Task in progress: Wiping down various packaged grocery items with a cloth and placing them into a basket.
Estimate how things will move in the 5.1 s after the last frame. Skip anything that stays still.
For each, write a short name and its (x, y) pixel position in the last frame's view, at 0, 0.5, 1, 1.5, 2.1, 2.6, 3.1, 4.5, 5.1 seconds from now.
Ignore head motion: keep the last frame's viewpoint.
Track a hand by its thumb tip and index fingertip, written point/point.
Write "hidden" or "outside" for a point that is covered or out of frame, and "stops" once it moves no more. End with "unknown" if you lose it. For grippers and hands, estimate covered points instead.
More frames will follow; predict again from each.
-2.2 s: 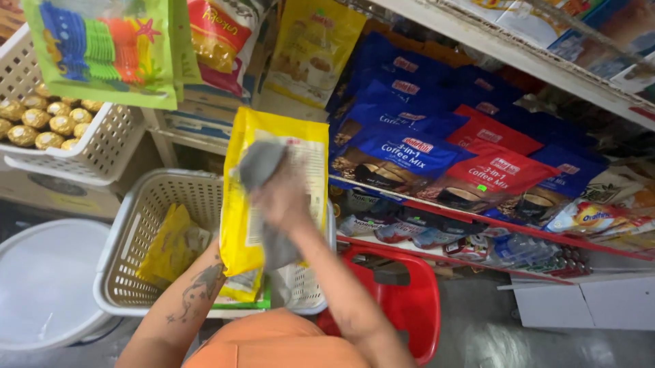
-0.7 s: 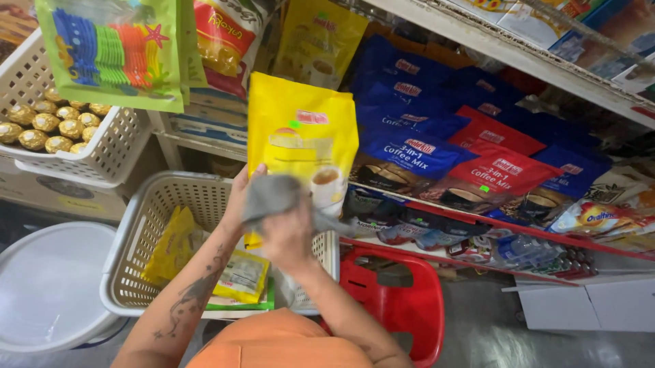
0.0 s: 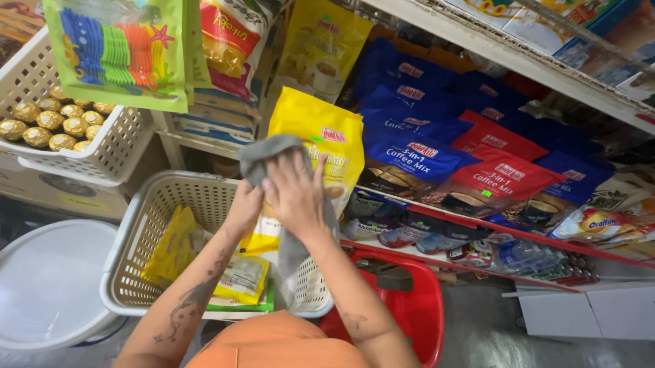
grey cloth: (281, 179) (331, 225) (341, 192) (333, 203) (332, 238) (293, 220) (270, 201) (301, 181) (284, 222)
yellow ginger drink pouch: (305, 169) (285, 176) (300, 185) (276, 197) (273, 162) (255, 151) (249, 152) (266, 172) (274, 146)
left hand: (269, 186)/(270, 169) (241, 178)/(255, 172) (270, 155)/(272, 150) (276, 164)/(279, 160) (257, 142)/(258, 115) (260, 174)/(265, 151) (210, 248)/(220, 223) (277, 197)/(291, 183) (289, 195)/(296, 180)
right hand: (261, 188)/(265, 165) (352, 150)/(346, 145) (373, 158)/(359, 153) (371, 160)/(367, 158) (322, 179)/(306, 179) (233, 235)/(226, 194) (237, 226)/(243, 206) (320, 164)/(318, 162) (291, 190)/(309, 166)

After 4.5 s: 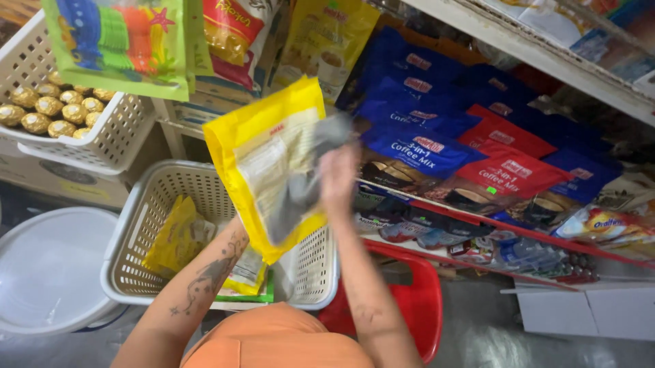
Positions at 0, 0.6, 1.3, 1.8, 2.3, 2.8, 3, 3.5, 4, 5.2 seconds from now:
grey cloth: (307, 176) (289, 216) (368, 251) (333, 203) (309, 158) (312, 104) (307, 113) (302, 108) (307, 121) (284, 165)
yellow ginger drink pouch: (272, 166) (280, 140) (303, 186) (349, 107) (333, 62) (318, 44) (320, 51) (314, 53) (316, 60) hidden
left hand: (282, 191)/(298, 177) (295, 189)/(302, 174) (262, 187)/(271, 187) (301, 101)/(298, 91) (299, 61)/(294, 56) (294, 70)/(273, 58) (295, 75)/(277, 59) (296, 113)/(275, 88) (297, 113)/(284, 89) (265, 196)/(266, 185)
right hand: (327, 159)/(326, 156) (297, 184)/(316, 160) (351, 188)/(348, 169) (354, 144)/(365, 131) (325, 97)/(338, 93) (319, 97)/(338, 85) (321, 108)/(341, 103) (322, 102)/(339, 83) (321, 113)/(338, 103) (278, 191)/(274, 178)

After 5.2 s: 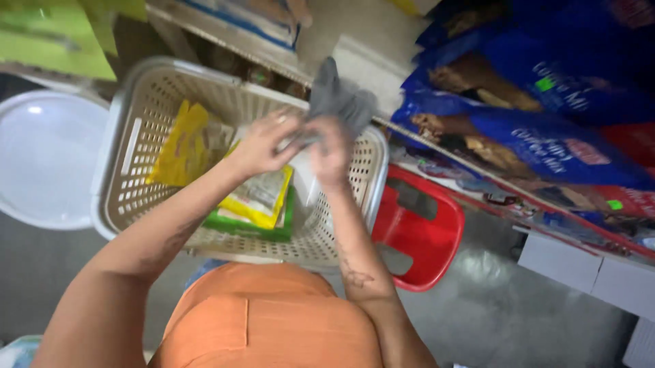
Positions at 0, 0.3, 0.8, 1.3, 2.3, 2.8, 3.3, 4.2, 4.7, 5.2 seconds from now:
grey cloth: (334, 104) (256, 200) (261, 201) (357, 269) (358, 201) (382, 167) (361, 185) (400, 262) (333, 180) (359, 185)
yellow ginger lemon pouch: (258, 189) (258, 189) (256, 191) (299, 182) (358, 107) (346, 114) (326, 103) (335, 129) (299, 153) (301, 143)
left hand: (300, 147)/(304, 132) (219, 219)/(237, 188) (235, 196)/(247, 184) (253, 262)/(265, 161) (308, 190)/(309, 143) (304, 192)/(306, 149) (295, 180)/(296, 147) (293, 164)/(308, 141) (327, 164)/(320, 118) (323, 162)/(324, 116)
right hand: (317, 139)/(315, 124) (255, 214)/(258, 190) (267, 209)/(269, 192) (347, 230)/(353, 232) (333, 195)/(351, 159) (336, 118)/(381, 72) (334, 165)/(355, 136) (427, 201)/(401, 160) (369, 135)/(369, 115) (351, 161)/(378, 117)

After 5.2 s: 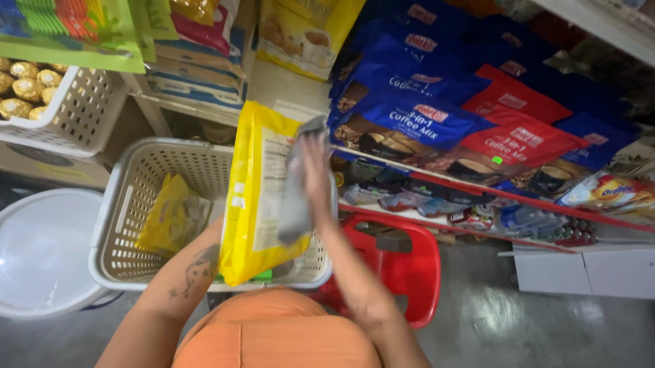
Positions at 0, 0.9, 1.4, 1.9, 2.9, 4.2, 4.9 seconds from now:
grey cloth: (299, 184) (326, 211) (344, 214) (319, 215) (329, 182) (374, 188) (289, 264)
yellow ginger lemon pouch: (266, 192) (280, 187) (282, 187) (271, 184) (282, 202) (317, 176) (323, 156)
left hand: (277, 187)/(274, 158) (319, 198)/(316, 168) (333, 172)/(330, 165) (320, 185)/(326, 176) (306, 182)/(294, 174) (280, 185)/(274, 150) (266, 136)/(273, 129)
right hand: (286, 165)/(300, 136) (320, 182)/(318, 167) (342, 195)/(352, 182) (318, 189)/(328, 176) (317, 177)/(333, 163) (379, 159)/(376, 151) (361, 183)/(352, 162)

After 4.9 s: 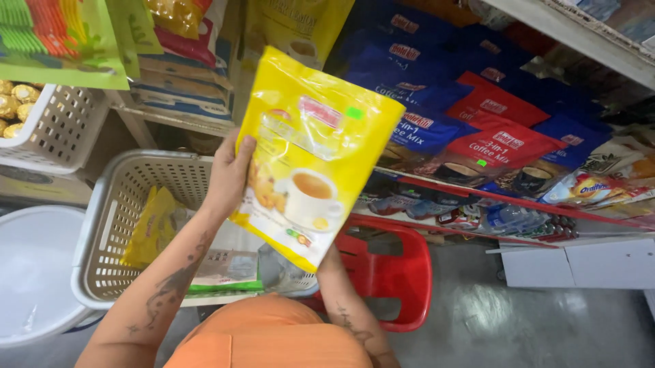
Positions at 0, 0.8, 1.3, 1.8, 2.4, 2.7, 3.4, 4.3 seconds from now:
grey cloth: (278, 268) (268, 168) (262, 173) (291, 231) (294, 245) (303, 221) (327, 158) (251, 170)
yellow ginger lemon pouch: (309, 158) (249, 150) (265, 149) (269, 162) (256, 187) (284, 182) (271, 149) (275, 154)
left hand: (251, 140)/(258, 134) (241, 178)/(252, 161) (212, 208)/(227, 194) (224, 192)/(241, 184) (242, 166)/(261, 165) (256, 168)/(239, 159) (233, 170)/(243, 165) (225, 175)/(230, 164)
right hand: (347, 184)/(338, 164) (241, 187)/(263, 139) (242, 168)/(239, 133) (298, 181)/(302, 167) (305, 187)/(288, 188) (301, 215)/(328, 170) (333, 136)/(341, 121) (225, 196)/(223, 166)

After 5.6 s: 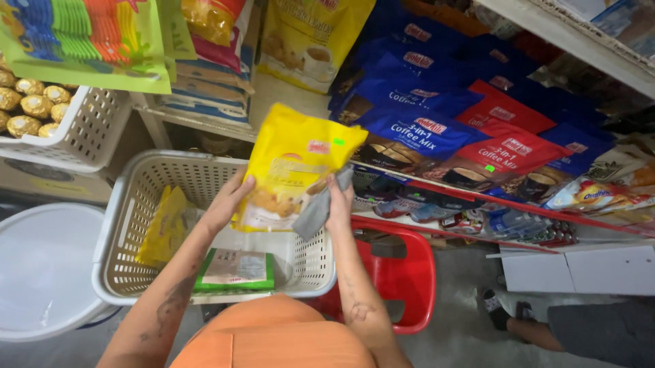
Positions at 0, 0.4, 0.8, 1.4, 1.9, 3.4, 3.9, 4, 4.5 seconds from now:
grey cloth: (322, 208) (327, 207) (347, 203) (351, 89) (297, 121) (296, 128) (217, 247) (221, 241) hidden
yellow ginger lemon pouch: (295, 172) (293, 187) (298, 178) (310, 63) (310, 35) (301, 70) stops
yellow drink mix pouches: (167, 227) (167, 227) (167, 227) (167, 227) (167, 227) (167, 227) (180, 226) (185, 230) (209, 220)
left hand: (252, 179)/(252, 166) (263, 157)/(262, 150) (263, 125)/(256, 113) outside outside (257, 153)/(264, 146) (174, 217)/(163, 213) (183, 218)/(181, 218) (215, 203)/(216, 198)
right hand: (332, 175)/(334, 169) (349, 174)/(343, 169) (350, 178)/(360, 170) (356, 60)/(374, 55) (299, 106)/(319, 84) (295, 116)/(309, 102) (205, 237)/(216, 223) (209, 234)/(221, 221) (242, 208)/(251, 195)

